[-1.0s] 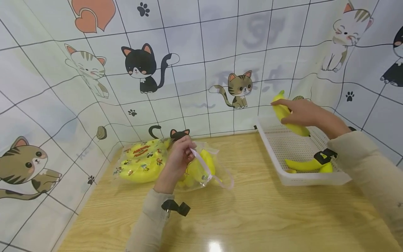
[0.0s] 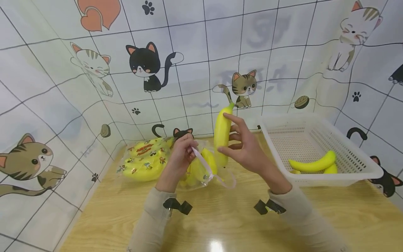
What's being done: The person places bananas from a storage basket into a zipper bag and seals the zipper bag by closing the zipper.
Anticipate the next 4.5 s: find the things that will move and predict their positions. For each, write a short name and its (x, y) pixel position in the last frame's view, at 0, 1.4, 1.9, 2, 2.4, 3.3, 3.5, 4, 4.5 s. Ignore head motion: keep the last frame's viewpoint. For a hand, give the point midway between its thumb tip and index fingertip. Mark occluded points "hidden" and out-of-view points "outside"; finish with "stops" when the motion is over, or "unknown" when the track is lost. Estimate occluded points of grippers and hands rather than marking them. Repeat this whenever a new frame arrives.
clear zipper bag with pink zip: (202, 168) (193, 168) stops
single yellow banana: (221, 136) (208, 166) (212, 169) (209, 163) (205, 160) (203, 159) (201, 159) (203, 161) (201, 163)
right hand: (223, 133) (212, 167) (210, 165) (212, 165) (209, 162) (205, 161) (202, 163) (200, 180) (203, 173)

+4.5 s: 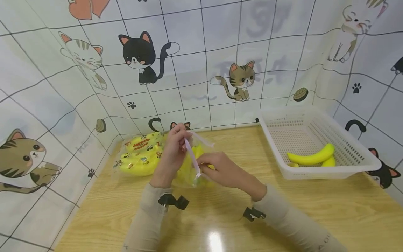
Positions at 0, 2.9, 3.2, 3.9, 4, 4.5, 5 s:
pair of yellow bananas: (314, 159) hidden (311, 153) (310, 154) (309, 153) (304, 150) (299, 147)

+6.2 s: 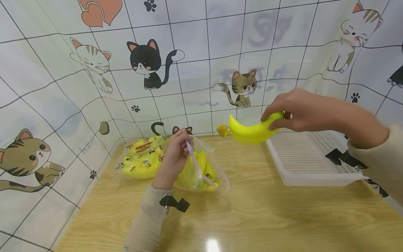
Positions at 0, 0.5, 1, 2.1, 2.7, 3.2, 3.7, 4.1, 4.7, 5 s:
clear zipper bag with pink zip: (200, 168) (200, 169) (198, 169) (195, 168) (192, 167) (191, 167) (196, 170) (195, 168) stops
pair of yellow bananas: (253, 132) (233, 155) (218, 169) (209, 166) (204, 162) (204, 165) (204, 161) (201, 160) (198, 165) (197, 166)
right hand: (271, 128) (250, 153) (234, 169) (217, 163) (210, 165) (214, 168) (212, 158) (207, 160) (197, 170) (200, 171)

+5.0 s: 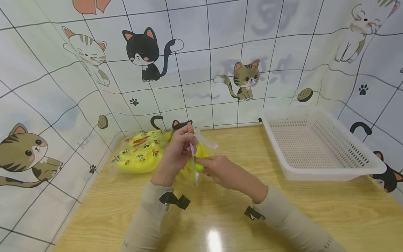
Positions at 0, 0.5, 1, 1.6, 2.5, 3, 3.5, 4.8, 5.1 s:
clear zipper bag with pink zip: (194, 161) (194, 159) (194, 159) (196, 159) (195, 161) (198, 162) (199, 163) (205, 161) (214, 157)
left hand: (194, 138) (198, 139) (197, 139) (198, 139) (191, 135) (187, 133) (179, 123) (194, 122) (206, 129)
right hand: (199, 167) (198, 168) (201, 172) (203, 173) (202, 169) (207, 158) (217, 152) (232, 132) (240, 124)

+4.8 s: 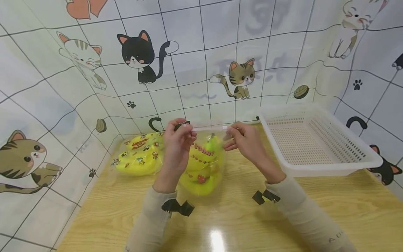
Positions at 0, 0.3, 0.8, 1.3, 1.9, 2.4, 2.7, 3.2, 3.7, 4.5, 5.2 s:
clear zipper bag with pink zip: (203, 161) (211, 156) (221, 152) (226, 151) (225, 154) (226, 154) (226, 154) (229, 152) (227, 148) (227, 149) (229, 144)
left hand: (191, 123) (203, 130) (210, 137) (213, 128) (244, 117) (241, 120) (235, 122) (224, 126) (215, 126) (208, 127) (212, 124)
right hand: (229, 131) (237, 123) (241, 122) (244, 121) (243, 122) (245, 120) (247, 120) (255, 118) (257, 117) (258, 116) (259, 114)

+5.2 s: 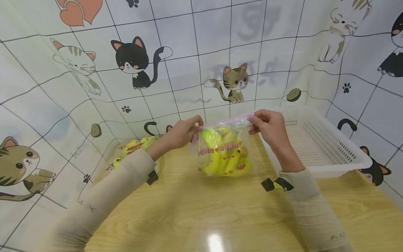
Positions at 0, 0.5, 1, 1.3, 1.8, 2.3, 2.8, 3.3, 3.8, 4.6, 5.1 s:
clear zipper bag with pink zip: (223, 147) (225, 151) (217, 149) (222, 147) (229, 146) (220, 145) (221, 148) (219, 150) (217, 150) (213, 147) (205, 148)
left hand: (206, 128) (206, 131) (202, 123) (209, 123) (196, 128) (180, 122) (187, 123) (189, 124) (201, 139) (203, 151) (191, 148)
right hand: (252, 118) (253, 117) (253, 118) (258, 115) (264, 113) (261, 116) (260, 120) (249, 125) (244, 129) (231, 148) (224, 144)

